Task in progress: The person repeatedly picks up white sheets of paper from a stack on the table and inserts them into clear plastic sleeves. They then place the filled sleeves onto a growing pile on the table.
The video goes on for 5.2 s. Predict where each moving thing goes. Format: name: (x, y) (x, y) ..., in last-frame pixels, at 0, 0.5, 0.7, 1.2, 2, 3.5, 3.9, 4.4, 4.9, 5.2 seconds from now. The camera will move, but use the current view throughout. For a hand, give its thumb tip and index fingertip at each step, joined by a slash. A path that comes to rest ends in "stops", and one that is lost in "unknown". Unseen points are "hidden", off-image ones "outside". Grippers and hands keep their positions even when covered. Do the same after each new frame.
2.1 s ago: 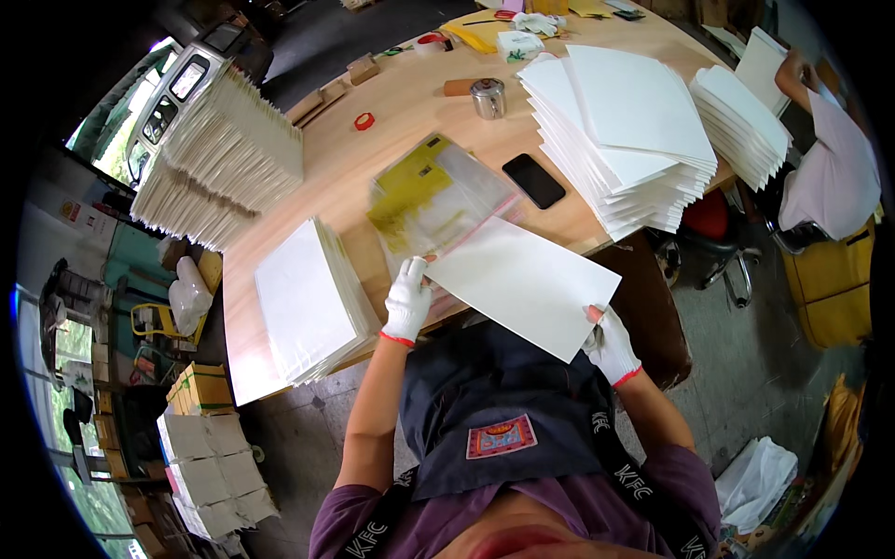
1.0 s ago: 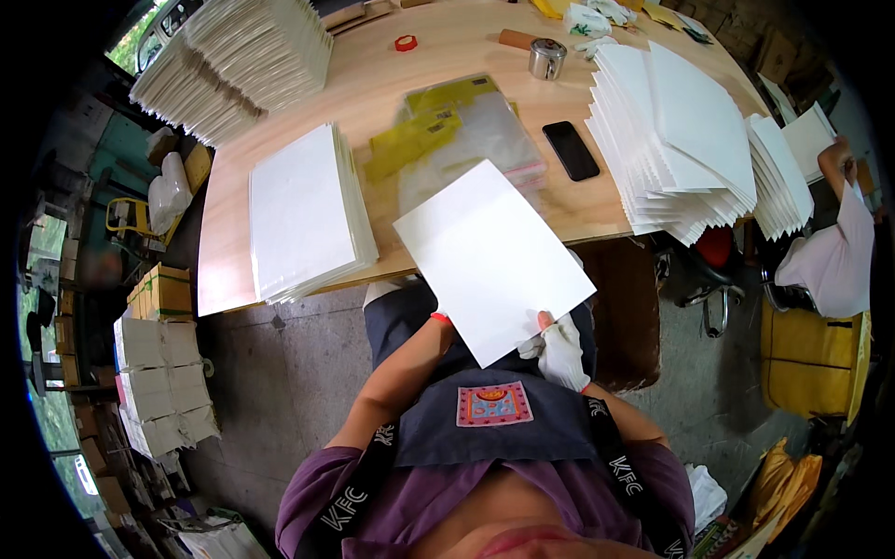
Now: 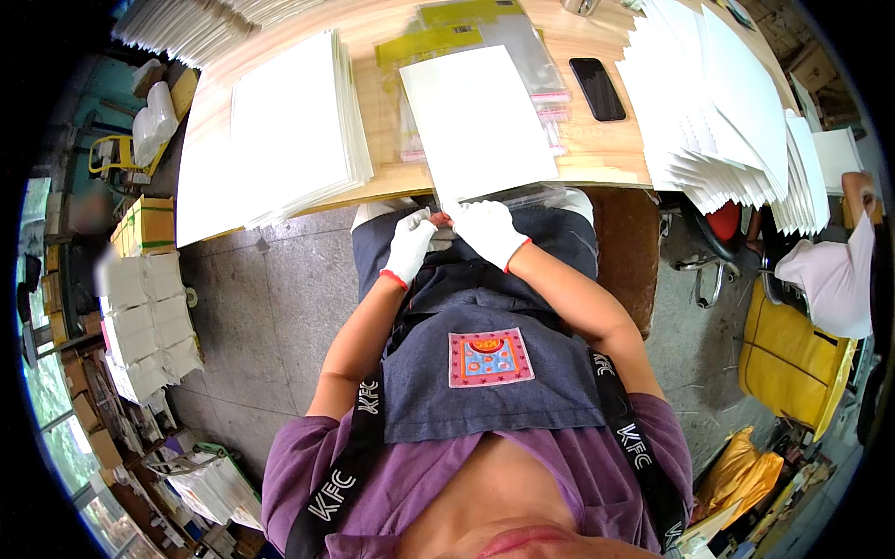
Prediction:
white paper sheet: (478, 123) (480, 133) (475, 132) (464, 142) (290, 126) stops
white paper sheet: (745, 89) (745, 89) (745, 89) (745, 89) (745, 89) (748, 146) (532, 223) (545, 179) (532, 207) (539, 188)
clear plastic sleeve with yellow header: (475, 115) (478, 126) (473, 125) (462, 133) (290, 123) stops
thin adhesive backing strip: (489, 200) (631, 246) hidden hidden hidden hidden hidden hidden hidden hidden
left hand: (437, 216)/(446, 218) (428, 222)/(434, 224) (424, 229)/(426, 212) (416, 215)/(413, 206) (247, 220)/(234, 200) (454, 157)/(460, 134) (441, 144)/(443, 134) (428, 138)/(433, 124) (420, 141)/(423, 130) (423, 131)/(439, 117)
right hand: (454, 223)/(455, 214) (637, 269)/(635, 270) (606, 256)/(613, 255) (544, 197)/(544, 199) (370, 154)/(380, 171) (762, 217)/(754, 206) (622, 232)/(607, 216) (611, 231)/(603, 218) stops

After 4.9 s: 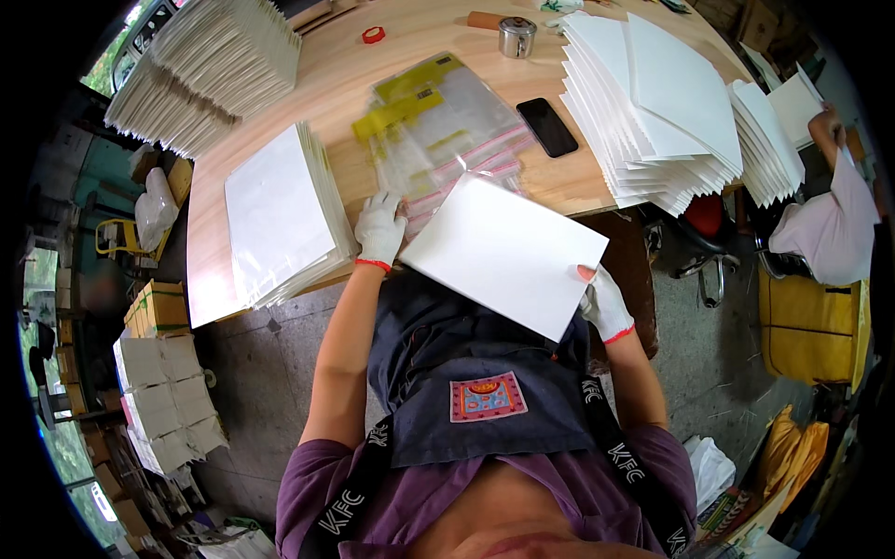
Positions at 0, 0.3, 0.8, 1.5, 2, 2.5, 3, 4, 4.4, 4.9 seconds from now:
white paper sheet: (506, 254) (510, 235) (503, 241) (455, 183) (456, 182) (453, 186) (454, 193) (421, 208) (267, 216) (276, 213)
clear plastic sleeve with yellow header: (434, 154) (437, 152) (445, 166) (451, 178) (453, 177) (450, 181) (451, 188) (420, 205) (267, 216) (276, 213)
left hand: (397, 212)/(399, 202) (397, 203)/(408, 188) (432, 220)/(397, 205) (464, 272)/(473, 267) (426, 274)/(436, 268) (424, 273)/(430, 272) (417, 278)/(426, 284) (378, 278)/(372, 260) (238, 298)/(229, 281) (257, 321)/(226, 314)
right hand: (581, 267)/(567, 253) (581, 262)/(573, 249) (574, 279)/(565, 270) (487, 270)/(475, 263) (445, 278)/(448, 271) (448, 273)/(448, 266) (648, 266)/(645, 267) (504, 258)/(494, 255) (328, 239)/(340, 249) (445, 190)/(448, 162)

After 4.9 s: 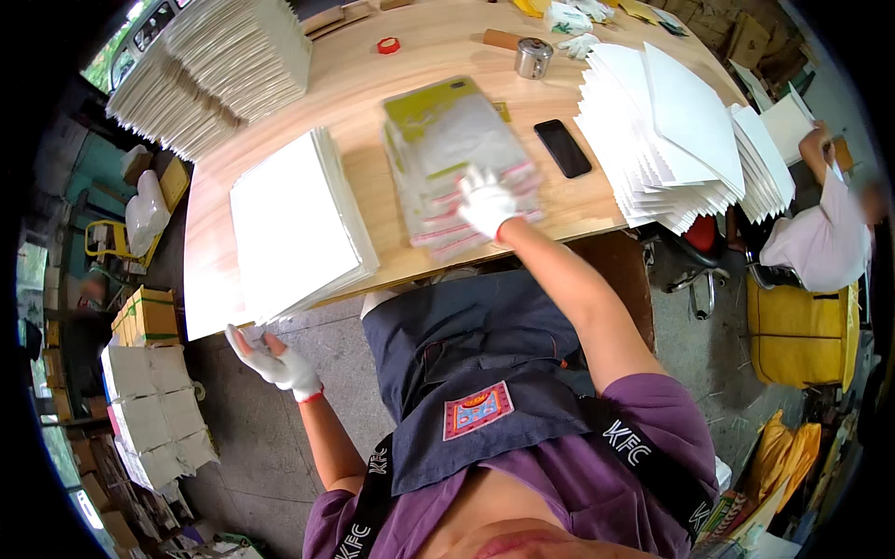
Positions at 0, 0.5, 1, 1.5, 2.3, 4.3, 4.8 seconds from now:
white paper sheet: (694, 115) (694, 115) (697, 127) (696, 145) (537, 251) (460, 204) (465, 211)
clear plastic sleeve with yellow header: (456, 147) (463, 169) (463, 169) (462, 168) (456, 170) (458, 198) (462, 206)
thin adhesive backing strip: hidden hidden hidden hidden hidden (487, 271) (612, 312)
left hand: (269, 336)/(236, 329) (417, 309)/(423, 297) (446, 279)/(450, 257) (452, 234)/(449, 212) (420, 215)/(430, 203) (438, 292)/(446, 292) (429, 306)/(426, 301)
right hand: (462, 206)/(464, 178) (637, 141)/(642, 128) (696, 188)/(695, 167) (716, 202)/(705, 203) (598, 295)/(591, 286) (456, 301)/(455, 294) (620, 348)/(622, 345)

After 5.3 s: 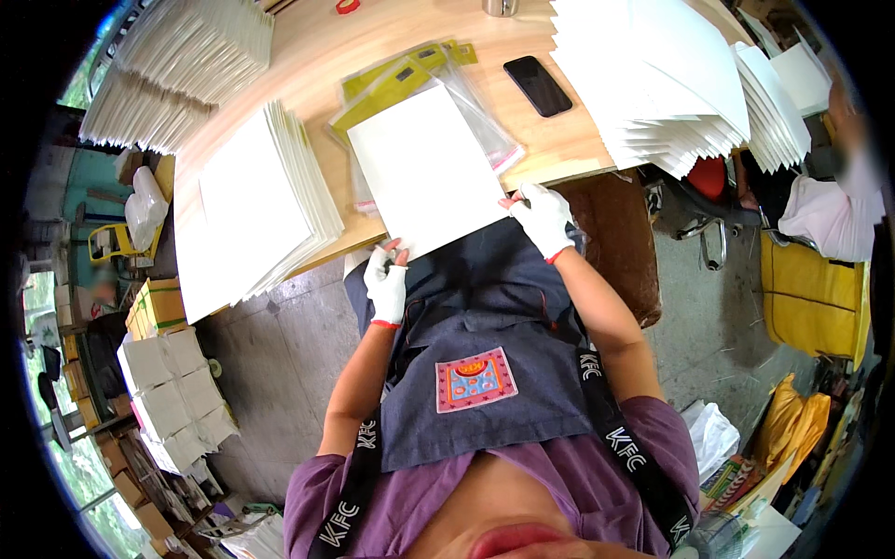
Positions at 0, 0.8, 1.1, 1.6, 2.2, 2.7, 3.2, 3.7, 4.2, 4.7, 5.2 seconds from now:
white paper sheet: (427, 170) (256, 193) stops
white paper sheet: (689, 56) (689, 56) (689, 56) (698, 46) (689, 81) (517, 241) (506, 200) (494, 209) (490, 209) (441, 152) (443, 150)
clear plastic sleeve with yellow header: (422, 161) (256, 193) stops
clear plastic sleeve with yellow header: hidden (423, 137) (423, 137) (423, 137) (418, 131) (417, 131) (415, 129) (416, 144) (447, 166) (438, 147) (439, 143)
left hand: (405, 253)/(402, 247) (229, 279)/(219, 270) (257, 315)/(243, 310) (444, 239)/(442, 219) (412, 193)/(411, 173) (396, 192)/(397, 179) (393, 182)/(407, 167) (435, 186)/(452, 178) (432, 227)/(460, 216) (435, 242)/(443, 241) (416, 243)/(425, 245)
right hand: (507, 204)/(520, 204) (312, 216)/(324, 229) (490, 106)/(492, 100) (679, 80)/(679, 67) (723, 147)/(697, 144) (597, 230)/(585, 222) (567, 242)/(561, 245) (564, 250)/(551, 246) (541, 261)/(531, 255) (468, 239)/(458, 244) (437, 253)/(439, 246)

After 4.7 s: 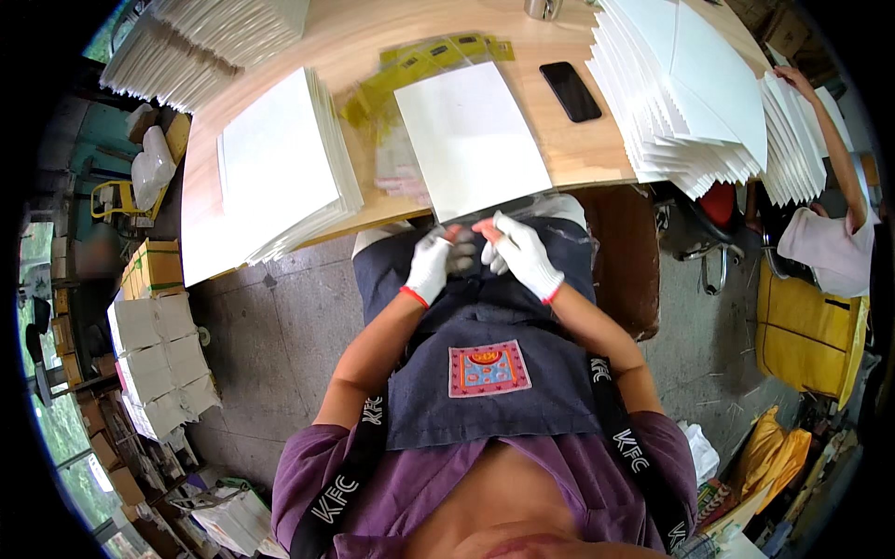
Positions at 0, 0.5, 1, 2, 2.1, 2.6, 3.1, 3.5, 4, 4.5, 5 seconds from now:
white paper sheet: (471, 141) (473, 140) (472, 149) (351, 132) (283, 142) (278, 160) stops
white paper sheet: (720, 81) (720, 81) (720, 81) (720, 81) (720, 81) (720, 81) (722, 78) (721, 80) (716, 108) (705, 112) (536, 194)
clear plastic sleeve with yellow header: (468, 136) (470, 133) (469, 142) (351, 132) (283, 142) (278, 160) stops
thin adhesive backing strip: hidden (499, 214) (618, 251) hidden hidden hidden hidden hidden hidden hidden hidden
left hand: (452, 229)/(460, 230) (433, 228)/(442, 231) (426, 241)/(427, 234) (298, 237)/(291, 219) (233, 245)/(231, 229) (280, 283)/(271, 271) (367, 244)/(368, 231) (390, 235)/(396, 225) (431, 217)/(433, 198) (429, 173)/(430, 156) (411, 170)/(417, 158)
right hand: (489, 229)/(478, 233) (456, 239)/(458, 233) (612, 281)/(618, 274) (455, 183)/(443, 185) (380, 175)/(373, 177) (564, 121)/(563, 106) (697, 92)/(702, 76) (692, 91)/(698, 80) (689, 249)/(691, 241) (742, 208)/(744, 184) (610, 229)/(598, 215)

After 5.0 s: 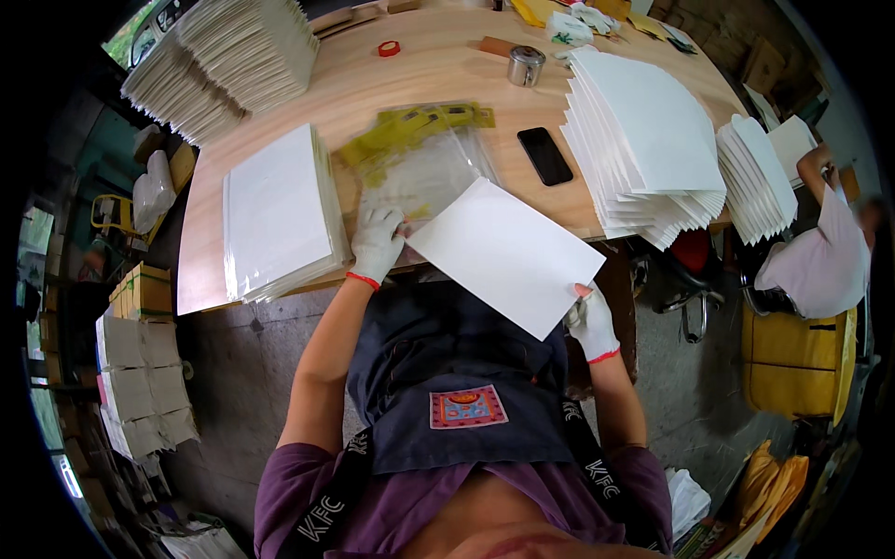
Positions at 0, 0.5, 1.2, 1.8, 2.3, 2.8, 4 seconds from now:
white paper sheet: (508, 254) (492, 246) (450, 200) (450, 198) (446, 209) (439, 218) (287, 211)
clear plastic sleeve with yellow header: (427, 179) (425, 184) (446, 192) (446, 192) (443, 202) (436, 209) (287, 211)
left hand: (395, 231)/(401, 220) (409, 230)/(406, 198) (463, 287)/(469, 279) (416, 286)/(425, 283) (408, 296)/(409, 291) (408, 289)/(402, 286) (247, 219)/(249, 219)
right hand: (578, 283)/(567, 271) (551, 294)/(546, 285) (503, 269)/(492, 258) (429, 288)/(433, 280) (601, 335)/(607, 329) (509, 264)/(518, 264) (304, 193)/(324, 172)

